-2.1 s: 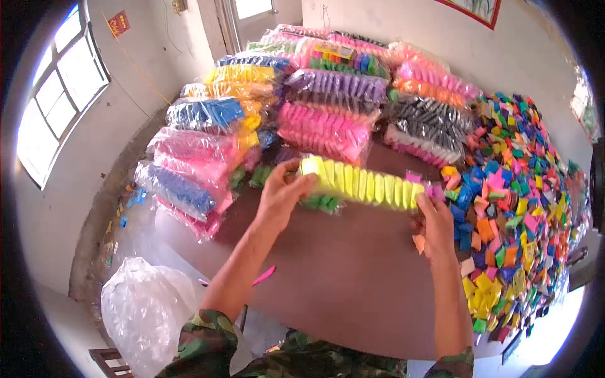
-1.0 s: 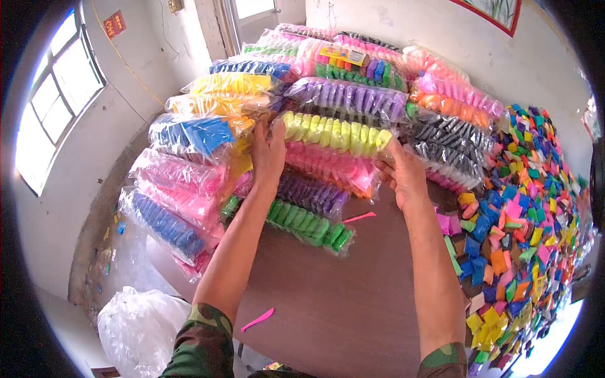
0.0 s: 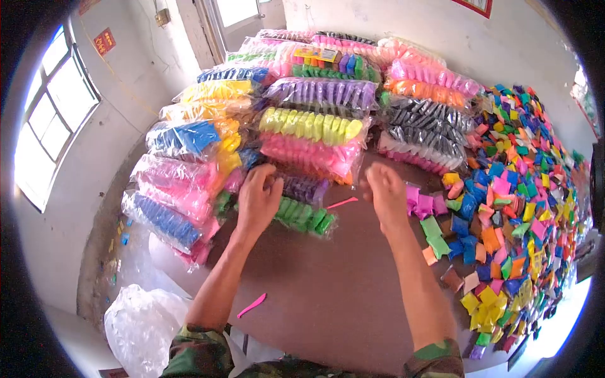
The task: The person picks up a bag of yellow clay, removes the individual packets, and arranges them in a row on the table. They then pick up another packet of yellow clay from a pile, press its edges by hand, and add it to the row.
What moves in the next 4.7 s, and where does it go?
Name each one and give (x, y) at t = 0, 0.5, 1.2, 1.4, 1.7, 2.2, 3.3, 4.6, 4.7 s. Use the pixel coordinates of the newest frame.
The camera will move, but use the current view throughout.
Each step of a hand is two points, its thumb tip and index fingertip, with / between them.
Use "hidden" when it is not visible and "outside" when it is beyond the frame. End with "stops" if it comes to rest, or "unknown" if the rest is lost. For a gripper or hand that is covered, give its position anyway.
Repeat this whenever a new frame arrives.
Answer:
left hand: (278, 182)/(272, 170) (335, 333)/(332, 323) (339, 340)/(337, 331) stops
right hand: (369, 169)/(367, 169) (406, 335)/(400, 329) (424, 361)/(421, 358) (417, 361)/(418, 358) stops

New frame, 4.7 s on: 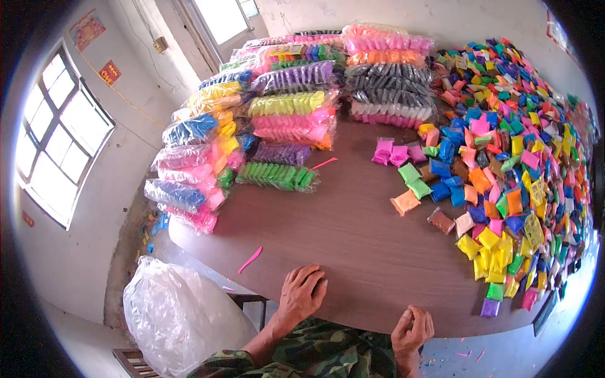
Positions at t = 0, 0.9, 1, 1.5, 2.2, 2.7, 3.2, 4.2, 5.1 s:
small yellow clay packet: hidden hidden hidden hidden hidden hidden (422, 281) (425, 283) (399, 291)
bunch of yellow clay packets: hidden hidden hidden (493, 265) (493, 265) (480, 265) (444, 275) (469, 287) (469, 287)
left hand: (324, 282)/(322, 274) (325, 282)/(324, 274) (325, 281)/(324, 274) (323, 281)/(323, 274) (323, 281)/(322, 274) (322, 282)/(321, 274) (322, 281)/(321, 274) (322, 281)/(320, 274) (383, 318)/(396, 299)
right hand: (409, 311)/(411, 307) (410, 311)/(413, 307) (410, 311)/(414, 307) (412, 311)/(415, 309) (467, 293)/(479, 281) (469, 277)/(488, 261) (421, 295)/(439, 280) (415, 295)/(432, 278) (398, 314)/(403, 302)

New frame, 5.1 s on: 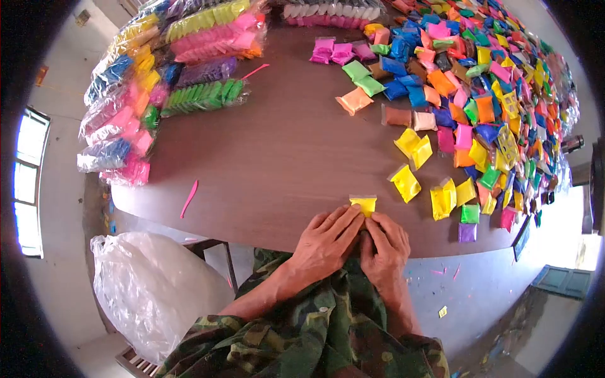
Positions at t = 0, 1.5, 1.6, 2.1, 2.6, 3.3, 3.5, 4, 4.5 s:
small yellow clay packet: (363, 206) (369, 209) (366, 209) (364, 207) (368, 209) (365, 206) (329, 189) (233, 144) (234, 147)
left hand: (349, 241)/(361, 217) (357, 244)/(370, 222) (357, 245)/(369, 225) (343, 251)/(359, 233) (349, 248)/(361, 226) (353, 243)/(365, 224) (316, 221)/(325, 205) (236, 159)/(234, 143) (248, 170)/(237, 149)
right hand: (367, 235)/(370, 220) (376, 235)/(383, 217) (375, 236)/(383, 218) (375, 234)/(378, 218) (368, 231)/(373, 220) (379, 232)/(375, 221) (377, 231)/(376, 223) (380, 229)/(380, 220) (393, 201)/(405, 181)

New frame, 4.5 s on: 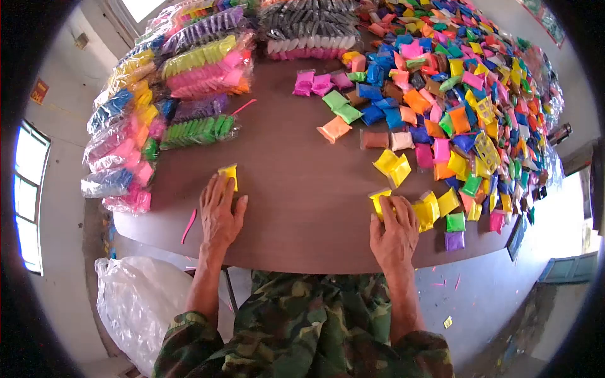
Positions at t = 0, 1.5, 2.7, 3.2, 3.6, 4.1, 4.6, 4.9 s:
small yellow clay packet: (381, 202) (373, 225) (354, 225) (252, 173) (254, 183) stops
left hand: (241, 198)/(231, 180) (256, 220)/(251, 206) (245, 212)/(240, 204) (232, 206)/(221, 187) (234, 208)/(228, 189) (234, 208)/(233, 188) (234, 202)/(227, 188) (235, 201)/(228, 188)
right hand: (374, 218)/(384, 198) (344, 264)/(362, 231) (335, 256)/(353, 223) (251, 200)/(246, 172) (254, 210)/(248, 181) (247, 207)/(245, 181) (338, 184)/(344, 157) (397, 182)/(396, 156)

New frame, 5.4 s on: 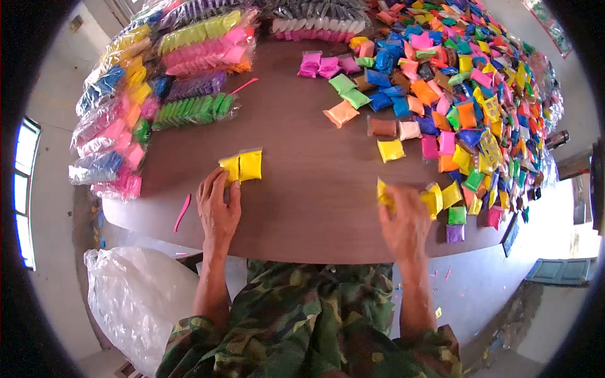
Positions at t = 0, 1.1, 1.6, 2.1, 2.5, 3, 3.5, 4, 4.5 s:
small yellow clay packet: (385, 194) (361, 215) (363, 214) (361, 217) (369, 215) (388, 214) (388, 212) (366, 219) (323, 185)
left hand: (233, 185)/(225, 173) (234, 187)/(225, 176) (234, 183)/(226, 173) (231, 186)/(224, 175) (247, 209)/(242, 196) stops
right hand: (383, 205)/(389, 192) (346, 245)/(365, 213) (353, 247)/(371, 215) (348, 241)/(356, 215) (370, 227)/(375, 213) (397, 223)/(399, 210) (398, 208)/(391, 202) (370, 216)/(376, 209) (330, 188)/(332, 182)

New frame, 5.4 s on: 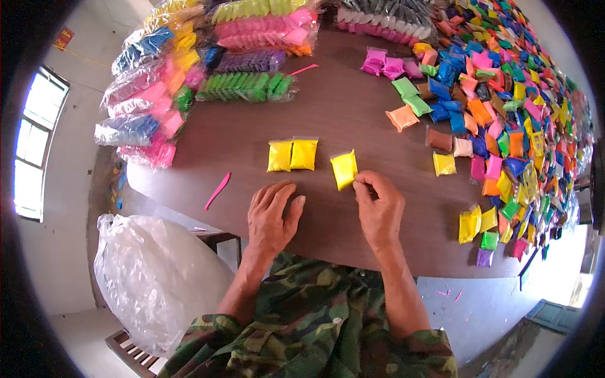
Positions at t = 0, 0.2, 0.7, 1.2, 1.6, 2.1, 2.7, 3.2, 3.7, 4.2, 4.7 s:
small yellow clay packet: (344, 169) (346, 196) (350, 229) (360, 241) (360, 242) (353, 240) (335, 167) (328, 155) (336, 156) (331, 159) (331, 159)
small yellow clay packet: (444, 163) (444, 163) (444, 163) (444, 163) (444, 163) (444, 163) (444, 163) (444, 163) (444, 163) (450, 164) (390, 243)
left hand: (301, 200)/(292, 185) (322, 204)/(309, 177) (339, 235)/(338, 219) (352, 248)/(349, 234) (353, 248)/(351, 234) (346, 242)/(344, 227) (330, 159)/(329, 150) (332, 142)/(330, 134) (335, 162)/(335, 147) (447, 179)/(453, 159) (386, 244)/(395, 235)
right hand: (358, 185)/(359, 178) (368, 211)/(369, 205) (380, 237)/(385, 228) (382, 237)/(374, 239) (356, 244)/(360, 235) (353, 249)/(358, 233) (387, 238)/(387, 230) (386, 237)/(388, 230) (387, 238)/(392, 232) (402, 244)/(409, 235) (424, 250)/(440, 235)

